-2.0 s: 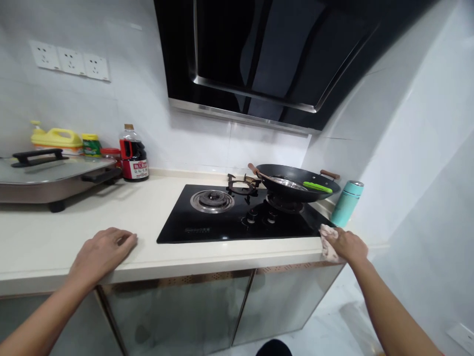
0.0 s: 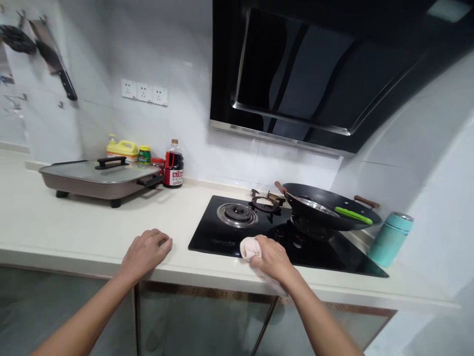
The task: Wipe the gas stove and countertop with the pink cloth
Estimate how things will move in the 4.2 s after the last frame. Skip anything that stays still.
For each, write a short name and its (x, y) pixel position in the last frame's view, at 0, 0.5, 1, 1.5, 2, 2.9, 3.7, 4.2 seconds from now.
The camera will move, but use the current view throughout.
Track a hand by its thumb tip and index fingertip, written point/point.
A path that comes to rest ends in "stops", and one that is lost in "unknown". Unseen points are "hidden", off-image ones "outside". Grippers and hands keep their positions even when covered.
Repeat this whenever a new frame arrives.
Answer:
pink cloth: (252, 251) (261, 226) (283, 227) (282, 227) (280, 231) (296, 232) (320, 255) (239, 249)
right hand: (255, 258)/(255, 246) (257, 219)/(259, 216) (279, 224)/(279, 219) (279, 227)/(282, 222) (289, 243)/(274, 220) (306, 240)/(299, 235) (316, 257)/(322, 257) (242, 253)/(241, 244)

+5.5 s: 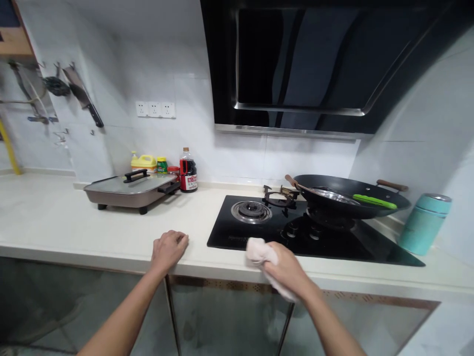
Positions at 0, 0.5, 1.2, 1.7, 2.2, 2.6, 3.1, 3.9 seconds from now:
pink cloth: (262, 256) (325, 260) (243, 236) (249, 233) (224, 230) (220, 249) (328, 245) (298, 222)
right hand: (266, 265)/(262, 255) (323, 262)/(327, 262) (246, 227)/(245, 224) (249, 240)/(248, 226) (218, 236)/(212, 233) (218, 265)/(211, 264) (341, 255)/(332, 250) (303, 224)/(300, 218)

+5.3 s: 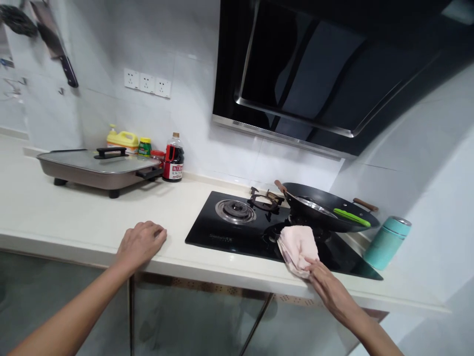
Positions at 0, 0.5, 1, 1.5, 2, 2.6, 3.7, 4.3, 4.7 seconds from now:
pink cloth: (298, 248) (295, 251) (307, 262) (312, 259) (211, 250) (318, 257) hidden hidden (249, 228)
right hand: (311, 280)/(303, 268) (292, 253)/(295, 240) (312, 261)/(309, 263) (313, 255)/(312, 252) (211, 257)/(209, 250) (320, 251)/(316, 247) unknown

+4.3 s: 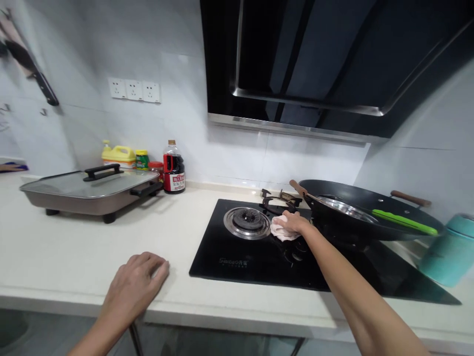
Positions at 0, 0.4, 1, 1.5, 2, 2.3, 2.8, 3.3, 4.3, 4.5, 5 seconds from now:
pink cloth: hidden (266, 243) (276, 276) (373, 280) (344, 260) (326, 248) (309, 243) (333, 249) (266, 282) (216, 283) (369, 280)
left hand: (166, 264)/(165, 270) (165, 266)/(165, 271) (164, 262)/(163, 267) (166, 263)/(165, 266) (167, 262)/(166, 265) (166, 261)/(164, 264) (165, 261)/(162, 265) (164, 260)/(162, 265) (164, 263)/(165, 263) stops

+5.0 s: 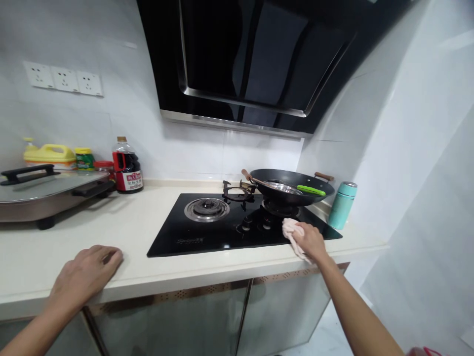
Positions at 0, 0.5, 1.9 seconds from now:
pink cloth: (295, 236) (316, 248) (263, 270)
right hand: (295, 232)/(295, 225) (316, 245)/(322, 243) (264, 287)/(264, 282)

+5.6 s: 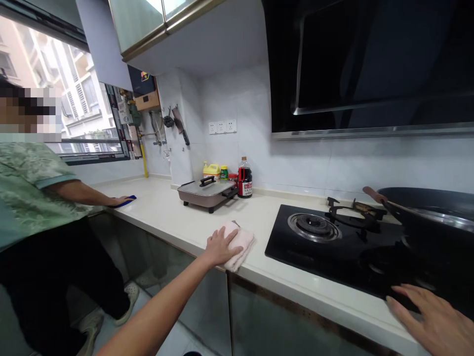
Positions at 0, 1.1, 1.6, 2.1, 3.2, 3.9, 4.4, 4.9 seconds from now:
pink cloth: (237, 245) (261, 239) (278, 249) (285, 219) (344, 242) (363, 239) (343, 257) (293, 238)
left hand: (240, 249)/(235, 231) (265, 241)/(266, 232) (279, 251)/(280, 239) (290, 215)/(285, 211) (363, 244)/(361, 237) (378, 245)/(380, 239) (358, 271)/(361, 262) (298, 244)/(296, 233)

